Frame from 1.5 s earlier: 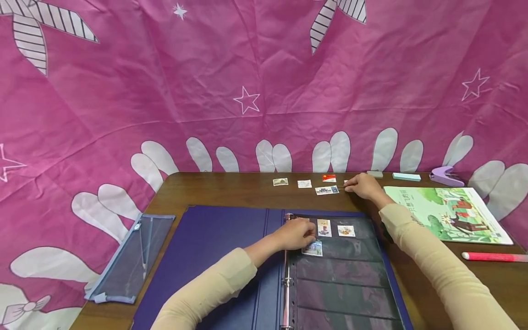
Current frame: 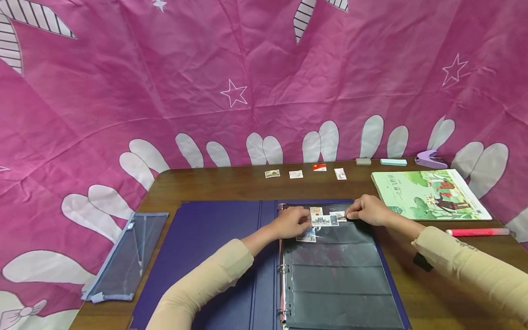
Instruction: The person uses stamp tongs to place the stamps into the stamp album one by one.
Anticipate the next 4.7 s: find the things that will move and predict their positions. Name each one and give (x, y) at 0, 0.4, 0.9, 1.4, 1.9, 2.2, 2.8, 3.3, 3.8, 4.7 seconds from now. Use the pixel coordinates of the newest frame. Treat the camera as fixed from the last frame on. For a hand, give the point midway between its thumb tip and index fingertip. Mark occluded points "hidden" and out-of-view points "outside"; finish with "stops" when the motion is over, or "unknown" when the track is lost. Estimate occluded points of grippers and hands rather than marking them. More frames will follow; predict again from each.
metal stamp tongs: (343, 216) (347, 219) (352, 224) (353, 228) (353, 227) (355, 226) (353, 196) (335, 185) (315, 173) (283, 172)
wide stamp with dark building picture: (325, 221) (330, 226) (336, 230) (337, 232) (339, 233) (334, 238) stops
left hand: (307, 227) (308, 226) (308, 226) (308, 226) (308, 226) (308, 228) (308, 229) (307, 239) (302, 254) (303, 253)
right hand: (343, 216) (348, 220) (354, 224) (355, 226) (354, 225) (355, 223) (355, 196) (337, 184) (313, 174) (283, 173)

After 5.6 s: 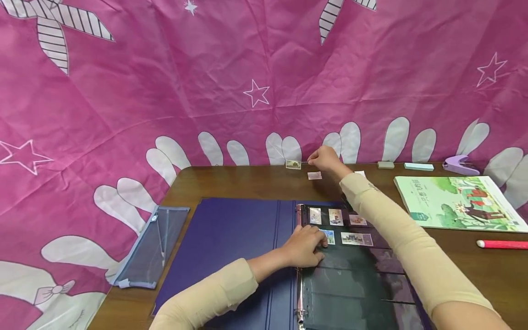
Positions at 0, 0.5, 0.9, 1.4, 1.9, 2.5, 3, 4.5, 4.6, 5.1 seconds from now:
metal stamp tongs: (306, 161) (338, 189) (350, 219) (347, 233) (343, 241) (339, 244) (343, 244) (339, 249) (339, 248) (339, 203)
olive green landscape stamp: (293, 165) (322, 192) (334, 223) (332, 237) (330, 248) (325, 251) (329, 251) (325, 256) stops
left hand: (322, 253) (323, 248) (324, 246) (323, 244) (323, 242) (323, 242) (321, 242) (324, 242) (323, 243) (322, 247)
right hand: (308, 162) (341, 189) (353, 220) (350, 234) (346, 241) (341, 243) (345, 242) (340, 247) (339, 246) (340, 203)

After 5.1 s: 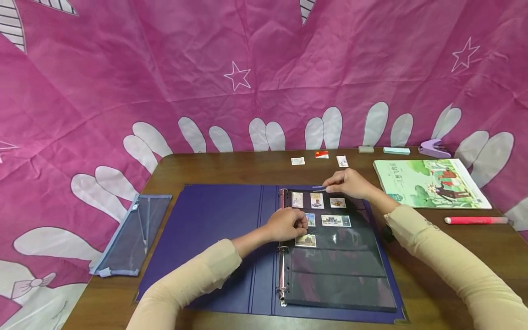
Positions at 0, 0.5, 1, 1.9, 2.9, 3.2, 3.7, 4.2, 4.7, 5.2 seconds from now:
metal stamp tongs: (320, 188) (311, 160) (309, 160) (307, 154) (337, 209) (340, 225) (340, 227) (339, 231) stops
pale white horizontal stamp: (298, 160) (298, 160) (298, 160) (295, 159) (323, 216) (326, 231) (328, 235) (327, 238) stops
right hand: (322, 188) (313, 159) (309, 159) (308, 155) (339, 211) (342, 225) (342, 227) (342, 231) stops

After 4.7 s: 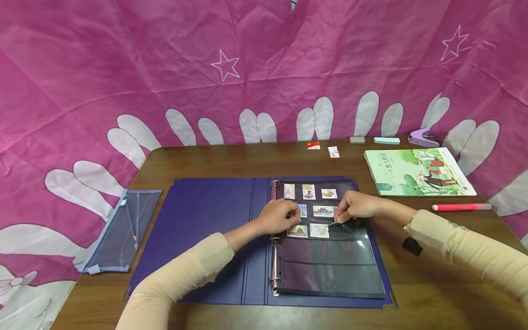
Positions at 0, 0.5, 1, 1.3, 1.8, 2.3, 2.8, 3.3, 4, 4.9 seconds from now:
metal stamp tongs: (332, 224) (332, 224) (331, 220) (327, 200) (326, 151) (323, 143) (324, 143) (322, 145) (334, 151) (355, 217)
red and white flag stamp: (314, 146) (314, 146) (314, 146) (314, 146) (314, 146) (314, 146) (314, 146) (312, 146) (322, 155) (344, 222)
right hand: (335, 223) (333, 222) (331, 217) (327, 198) (328, 151) (326, 146) (327, 143) (325, 146) (337, 151) (359, 216)

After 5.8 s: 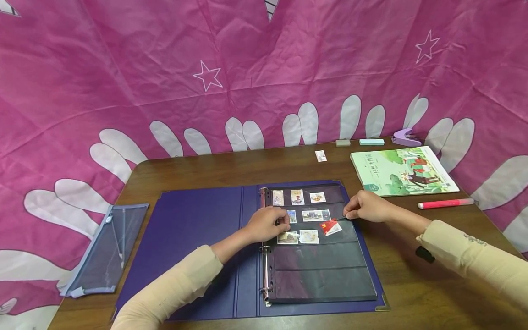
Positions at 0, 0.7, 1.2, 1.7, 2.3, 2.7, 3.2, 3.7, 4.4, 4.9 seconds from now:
metal stamp tongs: (342, 219) (344, 224) (344, 225) (345, 225) (333, 206) (327, 154) (328, 152) (328, 155) (325, 153) (324, 148)
right hand: (344, 218) (347, 223) (347, 223) (345, 223) (334, 204) (327, 155) (330, 153) (329, 155) (328, 153) (328, 149)

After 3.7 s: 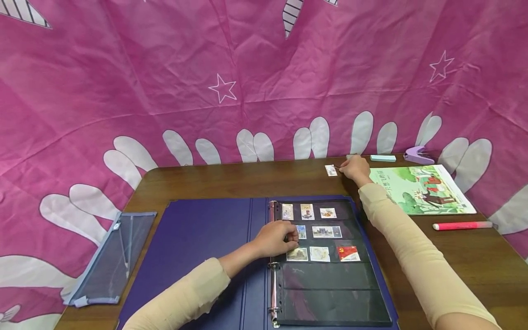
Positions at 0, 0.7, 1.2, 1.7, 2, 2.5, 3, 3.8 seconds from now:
metal stamp tongs: (338, 168) (336, 166) (336, 161) (338, 177) (331, 195) (324, 225) (319, 238) (312, 254)
white vertical stamp: (331, 171) (328, 169) (327, 167) (328, 185) (320, 205) (313, 236) (307, 250) (302, 268)
left hand: (293, 245) (293, 245) (293, 245) (296, 246) (300, 263) (297, 270) (297, 264) (292, 259)
right hand: (340, 168) (339, 166) (339, 163) (342, 178) (335, 196) (327, 226) (321, 240) (313, 255)

